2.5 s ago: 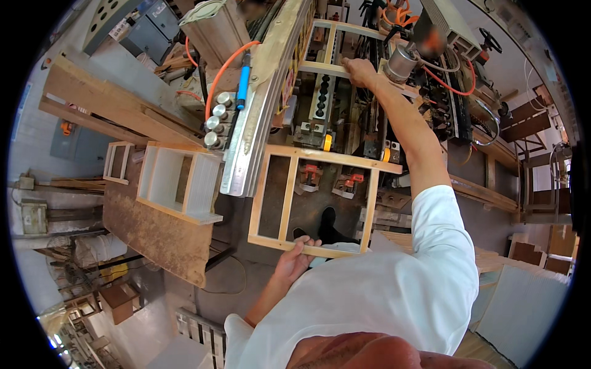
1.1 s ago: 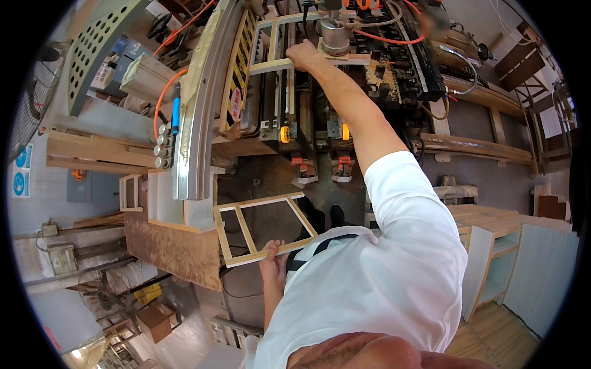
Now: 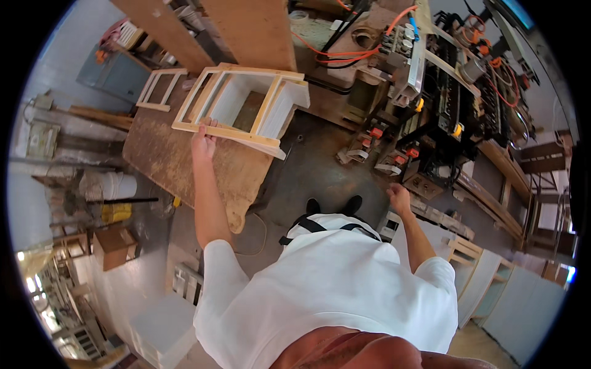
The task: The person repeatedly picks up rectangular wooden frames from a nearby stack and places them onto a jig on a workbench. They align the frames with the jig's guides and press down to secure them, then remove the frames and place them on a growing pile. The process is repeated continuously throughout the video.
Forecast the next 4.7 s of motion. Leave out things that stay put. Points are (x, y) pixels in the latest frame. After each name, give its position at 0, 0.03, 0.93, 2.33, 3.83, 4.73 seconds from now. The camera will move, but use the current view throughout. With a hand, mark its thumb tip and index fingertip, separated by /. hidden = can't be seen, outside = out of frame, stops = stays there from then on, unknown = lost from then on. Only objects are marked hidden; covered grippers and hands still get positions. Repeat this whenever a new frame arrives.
rectangular wooden frame: (235, 106) (236, 105) (248, 100) (246, 95) stops
rectangular wooden frame: hidden hidden hidden (523, 278) (444, 96) (444, 98)
left hand: (201, 126)/(207, 123) (202, 121)/(208, 120) (272, 116)/(256, 109) (474, 279)/(480, 261) (403, 95)/(406, 94) (406, 99)/(411, 98)
right hand: (389, 190)/(392, 184) (390, 194)/(392, 189) (398, 238)/(404, 232) (505, 316)/(519, 300) (443, 141)/(447, 132) (447, 143)/(450, 134)

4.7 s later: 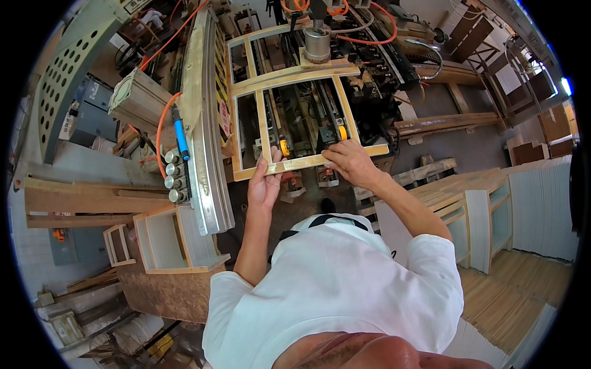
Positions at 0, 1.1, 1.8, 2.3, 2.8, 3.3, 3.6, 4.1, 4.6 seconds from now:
rectangular wooden frame: (282, 54) (282, 54) (269, 58) (280, 80) (279, 86) (300, 180) (294, 203) (291, 248) (284, 243)
rectangular wooden frame: (295, 120) (272, 52) (266, 48) (267, 51) (261, 53) (262, 56) (266, 56) (269, 57) (271, 56)
left hand: (262, 160)/(270, 148) (260, 107)/(269, 103) (252, 84)/(270, 76) (278, 107)/(287, 102) (277, 105)/(284, 101) (288, 222)/(298, 217) (287, 247)/(295, 241) (285, 255)/(287, 256) (283, 253)/(285, 251)
right hand: (329, 166)/(326, 154) (297, 80)/(295, 78) (282, 76)/(277, 71) (283, 74)/(274, 70) (284, 72)/(277, 67) (281, 77)/(275, 72) (279, 72)/(272, 68) (273, 74)/(271, 74) (275, 75)/(272, 73)

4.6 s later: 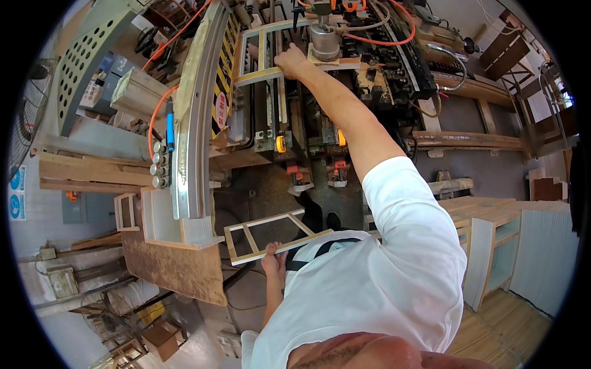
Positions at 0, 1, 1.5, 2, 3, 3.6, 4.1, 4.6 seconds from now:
rectangular wooden frame: (272, 235) (172, 244) (166, 217) stops
rectangular wooden frame: hidden hidden hidden hidden hidden hidden (439, 326) (311, 139)
left hand: (272, 245)/(275, 243) (166, 273)/(167, 265) (178, 233)/(174, 235) (190, 224)/(182, 223) (372, 282)/(376, 272) (363, 270)/(367, 261) (367, 312)/(397, 298) (273, 157)/(288, 148)
right hand: (288, 69)/(285, 67) (270, 147)/(270, 137) (345, 253)/(351, 247) (325, 262)/(331, 255) unknown

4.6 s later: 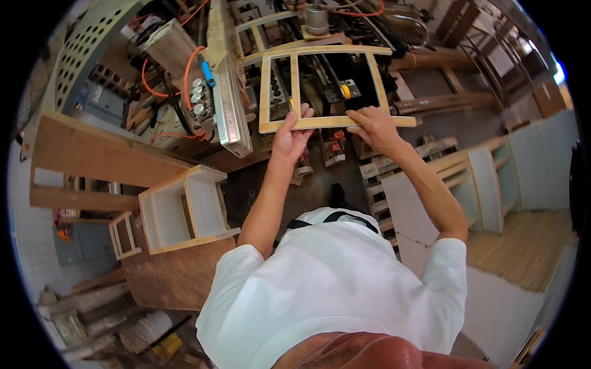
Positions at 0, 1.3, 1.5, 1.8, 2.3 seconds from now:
rectangular wooden frame: (325, 88) (292, 48) (287, 34) (283, 32) (276, 31)
left hand: (291, 112)/(301, 106) (261, 79)/(268, 75) (267, 74)/(275, 72) (281, 68)/(291, 70) (265, 62)/(277, 59)
right hand: (352, 131)/(351, 114) (309, 70)/(305, 64) (297, 53)/(298, 52) (295, 48)/(294, 47) (293, 51)/(285, 44)

